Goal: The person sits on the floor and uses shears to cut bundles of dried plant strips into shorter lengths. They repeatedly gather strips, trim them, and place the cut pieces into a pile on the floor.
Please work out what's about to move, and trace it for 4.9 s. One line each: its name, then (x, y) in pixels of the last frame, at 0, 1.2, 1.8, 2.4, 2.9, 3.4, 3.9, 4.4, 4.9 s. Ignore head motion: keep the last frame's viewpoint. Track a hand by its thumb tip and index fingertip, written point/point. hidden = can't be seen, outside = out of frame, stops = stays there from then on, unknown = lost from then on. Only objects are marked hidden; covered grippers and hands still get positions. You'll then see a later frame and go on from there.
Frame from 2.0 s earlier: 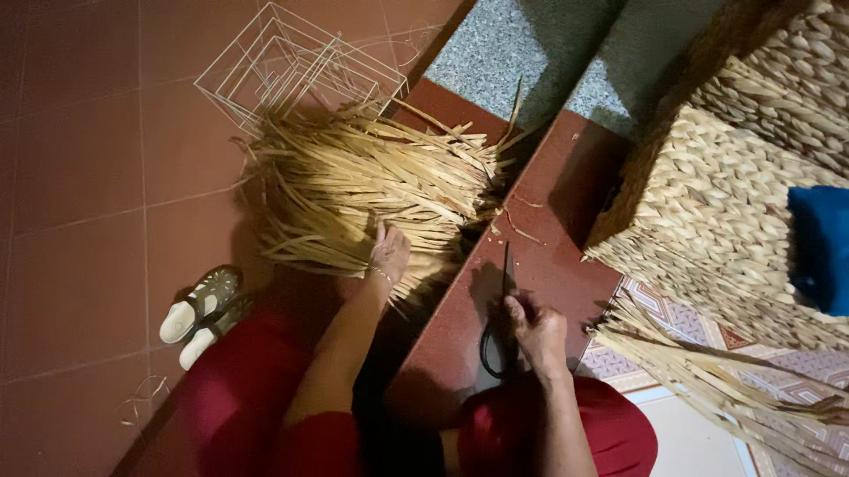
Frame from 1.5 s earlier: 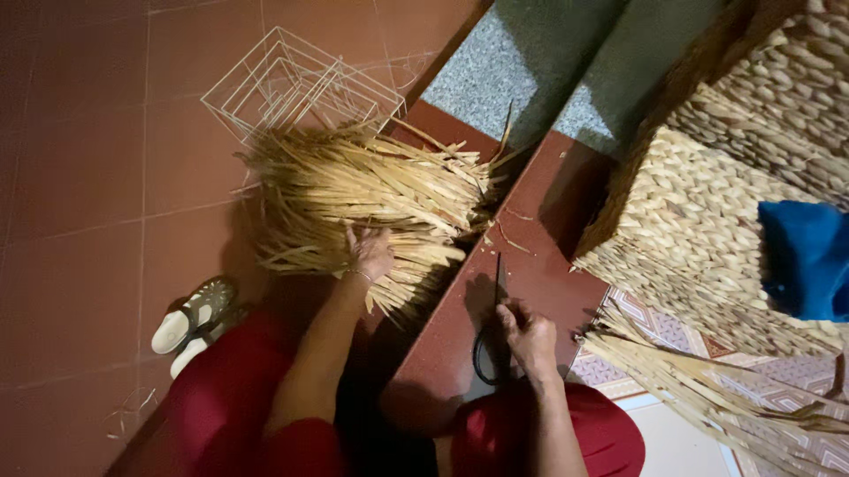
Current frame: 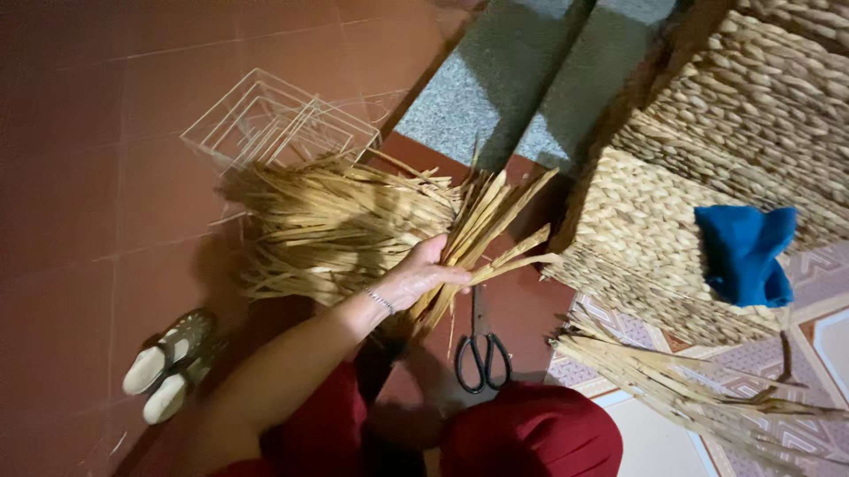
bundle of dried plant strips: (467, 254) (469, 309) (463, 297) (461, 308) (459, 309) (459, 312) (455, 318) (468, 318) (471, 320)
left hand: (470, 278)/(471, 253) (468, 320)/(461, 278) (476, 295)/(480, 280) (477, 313)/(481, 293) (472, 301)/(473, 294) (471, 286)/(481, 291) (466, 288)/(465, 287) (489, 330)/(480, 306) (494, 330)/(481, 314)
right hand: (620, 401)/(610, 402) (526, 295)/(532, 286) (502, 292)/(500, 282) (488, 292)/(490, 280) (509, 287)/(499, 281) (500, 291)/(498, 284) (497, 296)/(497, 288) (526, 301)/(507, 275) (552, 305)/(510, 269)

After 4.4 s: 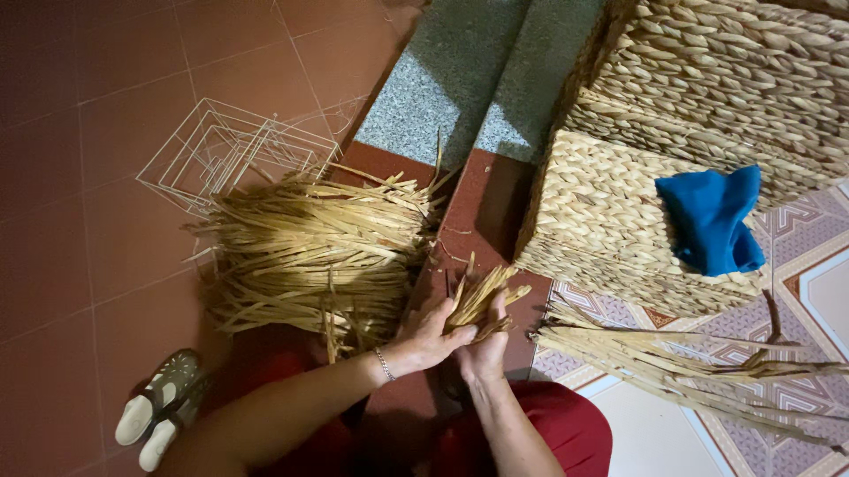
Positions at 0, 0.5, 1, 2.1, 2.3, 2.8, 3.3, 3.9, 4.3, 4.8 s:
black-handled shears: (454, 355) (454, 355) hidden (459, 343) (463, 336) (474, 304) (474, 314) (485, 311) (479, 315) (476, 314)
bundle of dried plant strips: (448, 322) (452, 323) (455, 321) (397, 277) (393, 274) (398, 270) (405, 281) stops
left hand: (472, 331)/(461, 308) (476, 331)/(463, 316) (475, 332)/(464, 316) (420, 259)/(419, 250) (422, 257)/(423, 248) (424, 263)/(423, 253) (433, 278)/(429, 265) (435, 280)/(431, 271) (433, 276)/(432, 258) (434, 272)/(436, 258)
right hand: (503, 297)/(482, 273) (529, 298)/(484, 266) (526, 299)/(495, 278) (465, 354)/(482, 336) (470, 355)/(486, 327) (466, 306)/(469, 291) (482, 318)/(460, 291) (493, 310)/(475, 308) (488, 323)/(472, 295) (476, 322)/(467, 289)

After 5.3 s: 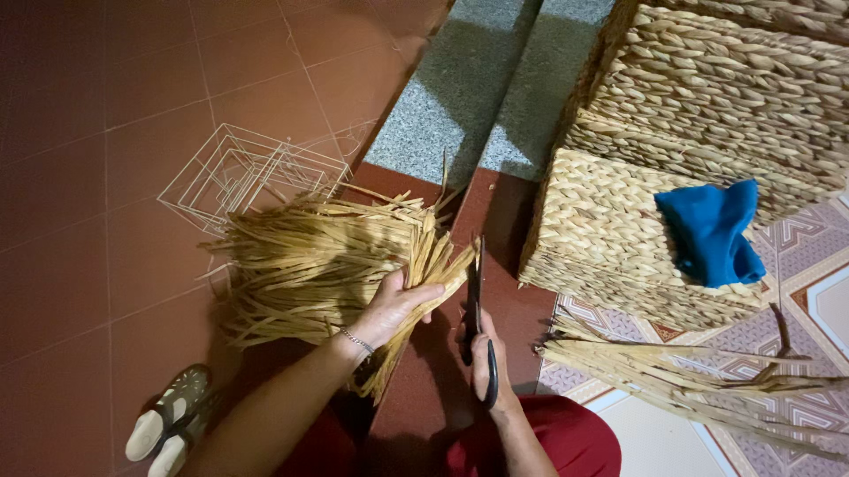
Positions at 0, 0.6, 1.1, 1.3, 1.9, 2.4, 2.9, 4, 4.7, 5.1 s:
left hand: (440, 288)/(437, 279) (434, 284)/(428, 277) (434, 284)/(427, 276) (436, 284)/(426, 277) (435, 289)/(429, 284) (434, 283)/(433, 268) (437, 282)/(434, 268) (445, 286)/(437, 269) (452, 294)/(445, 279) (451, 304)/(447, 293)
right hand: (483, 336)/(467, 304) (484, 334)/(486, 303) (485, 330)/(483, 311) (483, 327)/(476, 314) (493, 331)/(479, 312) (486, 339)/(470, 310) (482, 336)/(468, 306) (476, 341)/(465, 304) (483, 332)/(473, 317) (494, 346)/(473, 317)

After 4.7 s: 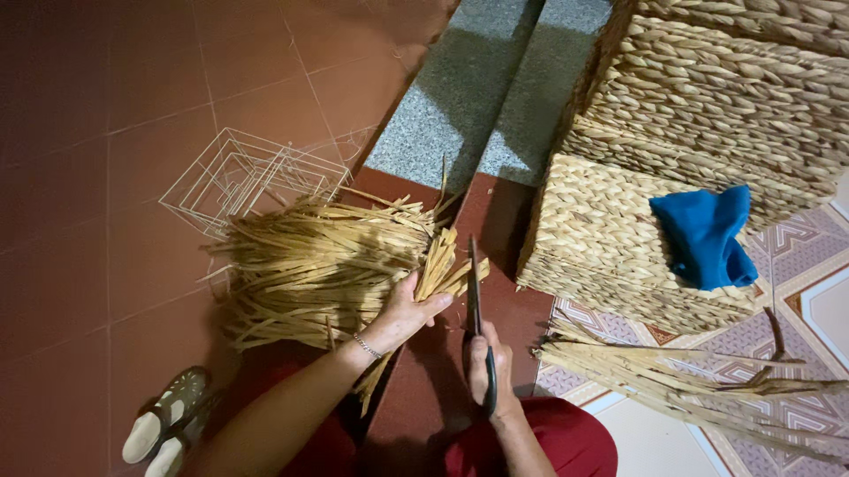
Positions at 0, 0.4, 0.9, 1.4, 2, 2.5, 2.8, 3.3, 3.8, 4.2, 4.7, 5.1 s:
black-handled shears: (478, 327) (485, 332) (476, 329) (476, 329) (475, 329) (479, 330) (479, 328) (480, 327) (498, 322) (476, 327) stops
left hand: (450, 297)/(444, 282) (449, 307)/(445, 296) (449, 304)/(449, 301) (439, 282)/(447, 292) (443, 288)/(443, 298) (447, 294)/(451, 299) (449, 293)/(454, 298) (444, 297)/(450, 298) (441, 293)/(448, 281) (441, 289)/(449, 277) (436, 297)/(442, 289) (437, 289)/(440, 304)
right hand: (481, 335)/(471, 320) (491, 348)/(471, 319) (479, 336)/(469, 319) (484, 341)/(468, 319) (473, 340)/(475, 310) (480, 339)/(475, 321) (480, 340)/(466, 326) (487, 341)/(471, 322) (492, 334)/(492, 306) (478, 342)/(474, 310) (475, 342)/(473, 310) (481, 340)/(470, 326)

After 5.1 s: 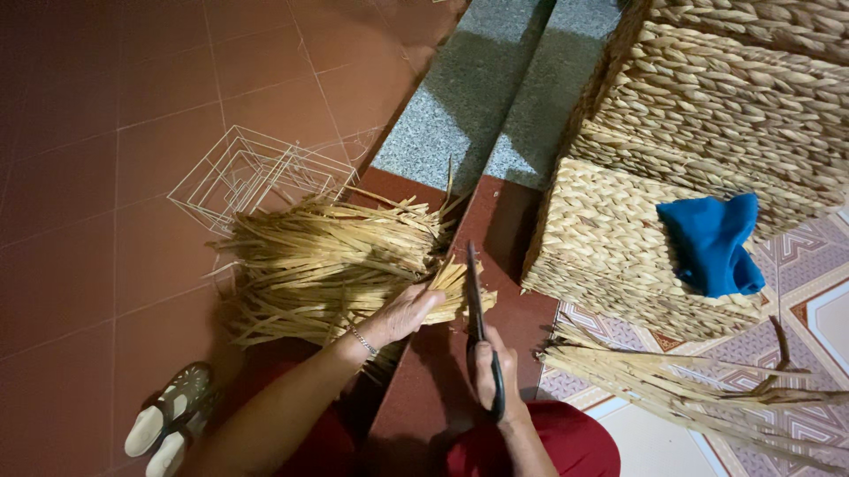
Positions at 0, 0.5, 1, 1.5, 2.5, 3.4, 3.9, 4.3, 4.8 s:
black-handled shears: (478, 331) (507, 322) (487, 335) (486, 334) (475, 339) (470, 365) stops
bundle of dried plant strips: (419, 310) (412, 304) (404, 310) (409, 314) (416, 287) (438, 309) (438, 329) stops
left hand: (442, 290)/(444, 305) (440, 292)/(443, 296) (427, 298)/(429, 301) (438, 305)/(437, 310) (444, 291)/(440, 285) (464, 297)/(463, 289) (460, 326)/(462, 293) (448, 305)/(452, 296) (456, 310)/(462, 299)
right hand: (484, 342)/(474, 327) (518, 329)/(493, 303) (492, 344)/(485, 309) (491, 344)/(482, 317) (474, 347)/(487, 341) (505, 290)/(487, 281) (469, 300)/(467, 293) (485, 297)/(473, 296) (479, 302)/(472, 295)

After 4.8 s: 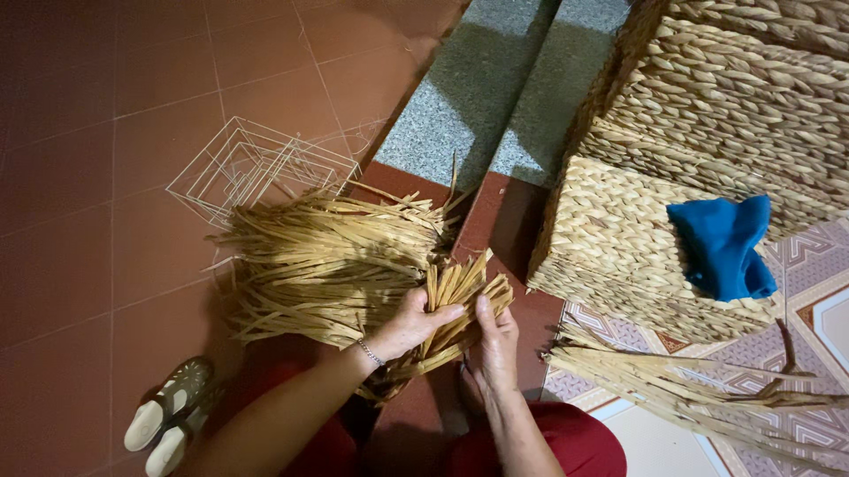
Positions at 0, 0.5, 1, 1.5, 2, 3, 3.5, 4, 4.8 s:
bundle of dried plant strips: (439, 325) (437, 325) (438, 335) (435, 334) (435, 337) (474, 333) (489, 320) (488, 307) (402, 291)
left hand: (460, 309)/(466, 297) (450, 298)/(463, 299) (458, 316)/(461, 308) (452, 305)/(464, 292) (459, 309)/(464, 298) (470, 362)/(468, 291) (430, 321)/(423, 320) (442, 347)/(426, 331) (402, 253)/(418, 239)
right hand: (483, 301)/(476, 293) (495, 297)/(484, 298) (478, 303)/(481, 303) (472, 302)/(472, 295) (465, 306)/(461, 299) (545, 295)/(526, 284) (652, 305)/(626, 304) (592, 290)/(573, 286) (380, 422)/(392, 408)

